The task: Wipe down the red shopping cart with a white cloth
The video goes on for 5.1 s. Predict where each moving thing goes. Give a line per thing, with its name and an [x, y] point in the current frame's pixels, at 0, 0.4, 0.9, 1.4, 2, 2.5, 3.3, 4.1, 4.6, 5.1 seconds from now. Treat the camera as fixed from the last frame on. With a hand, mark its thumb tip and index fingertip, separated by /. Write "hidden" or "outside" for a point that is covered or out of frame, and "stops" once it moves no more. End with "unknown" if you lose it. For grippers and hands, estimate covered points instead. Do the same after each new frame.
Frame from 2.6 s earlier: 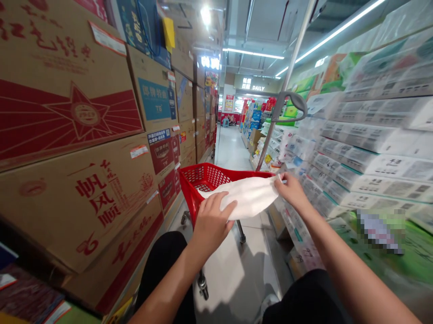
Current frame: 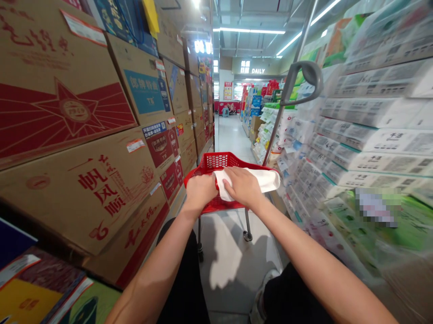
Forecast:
white cloth: [245, 183] [246, 181] [242, 182] [242, 181] [239, 178] [242, 183] [239, 182] [241, 181] [258, 180] [243, 183]
right hand: [226, 180]/[225, 169] [223, 183]/[221, 172] [224, 178]/[227, 172] [228, 172]/[233, 173] [222, 167]/[228, 172] [227, 178]/[230, 170] [226, 177]/[228, 168] [229, 174]/[230, 168] [249, 172]/[251, 171] [225, 178]/[223, 168]

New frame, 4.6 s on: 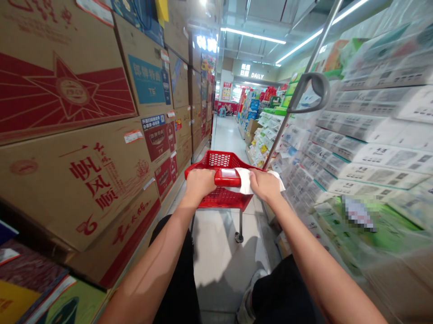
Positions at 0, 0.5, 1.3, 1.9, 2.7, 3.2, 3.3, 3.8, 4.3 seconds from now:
white cloth: [259, 182] [246, 183] [249, 183] [244, 183] [250, 183] [247, 183] [251, 181] [248, 181] [247, 182]
right hand: [252, 173]/[252, 173] [228, 177]/[227, 167] [235, 176]/[236, 167] [223, 182]/[223, 169] [238, 175]/[237, 168] [226, 175]/[227, 167] [233, 174]/[234, 166] [231, 175]/[229, 167] [229, 175]/[224, 168]

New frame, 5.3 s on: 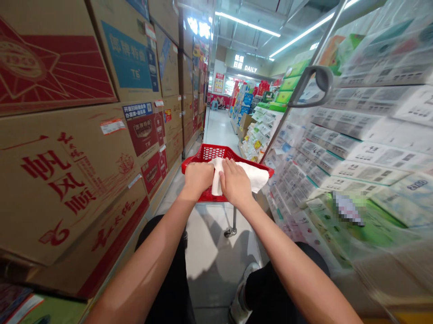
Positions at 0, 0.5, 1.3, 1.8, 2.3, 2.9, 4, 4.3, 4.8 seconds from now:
red shopping cart: [218, 175] [219, 175] [216, 175] [219, 178] [214, 179] [222, 180] [221, 185] [221, 184] [227, 184]
white cloth: [240, 176] [245, 175] [251, 177] [264, 174] [282, 193] [224, 196] [216, 196] [249, 201] [222, 195]
left hand: [211, 170]/[208, 172] [212, 172]/[209, 173] [209, 172]/[206, 172] [200, 173]/[197, 171] [175, 167]/[180, 151] [224, 178]/[209, 181] [194, 167]/[180, 172] [192, 165]/[178, 171] [196, 163]/[184, 167]
right hand: [221, 171]/[222, 161] [224, 158]/[228, 166] [242, 171]/[244, 164] [281, 174]/[271, 175] [297, 180]/[281, 179] [226, 191]/[224, 192] [213, 192]/[220, 192] [242, 196]/[250, 196] [219, 190]/[227, 191]

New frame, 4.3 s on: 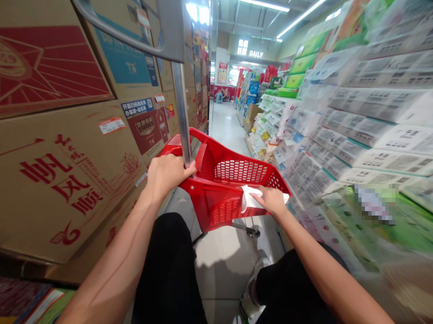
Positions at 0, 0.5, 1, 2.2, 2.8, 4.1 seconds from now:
white cloth: [258, 198] [229, 192] [246, 195] [235, 195] [256, 201] [223, 192]
left hand: [194, 162]/[181, 169] [199, 160]/[187, 164] [197, 158]/[185, 163] [190, 156]/[178, 162] [189, 155]/[177, 159] [194, 156]/[181, 161]
right hand: [251, 193]/[259, 192] [226, 188]/[234, 188] [236, 191]/[244, 189] [229, 189]/[238, 191] [246, 194]/[252, 194] [218, 186]/[228, 188]

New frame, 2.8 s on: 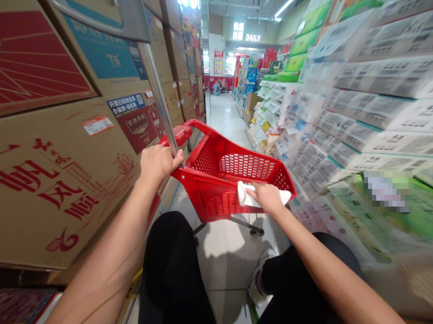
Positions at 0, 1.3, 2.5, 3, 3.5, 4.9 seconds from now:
white cloth: [257, 195] [222, 188] [249, 189] [240, 189] [261, 196] [225, 189]
right hand: [245, 189]/[253, 189] [215, 183]/[227, 184] [241, 186]/[253, 187] [228, 185]/[240, 186] [251, 192]/[265, 195] [212, 190]/[221, 178]

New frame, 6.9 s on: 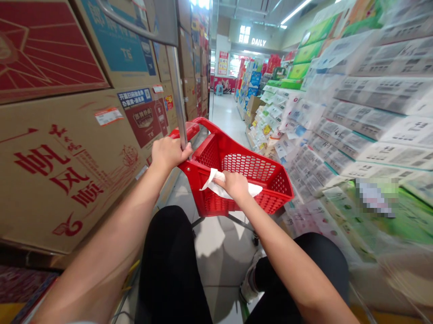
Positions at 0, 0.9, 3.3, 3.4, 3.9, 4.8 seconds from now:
red shopping cart: [232, 174] [232, 174] hidden [224, 179] [228, 183] [236, 184]
white cloth: [227, 185] [227, 185] [222, 222] [219, 225] [227, 230] [230, 232]
right hand: [214, 180]/[225, 179] [216, 179]/[226, 178] [203, 228]/[213, 221] [203, 230]/[214, 222] [216, 235]/[225, 224] [212, 231]/[224, 230]

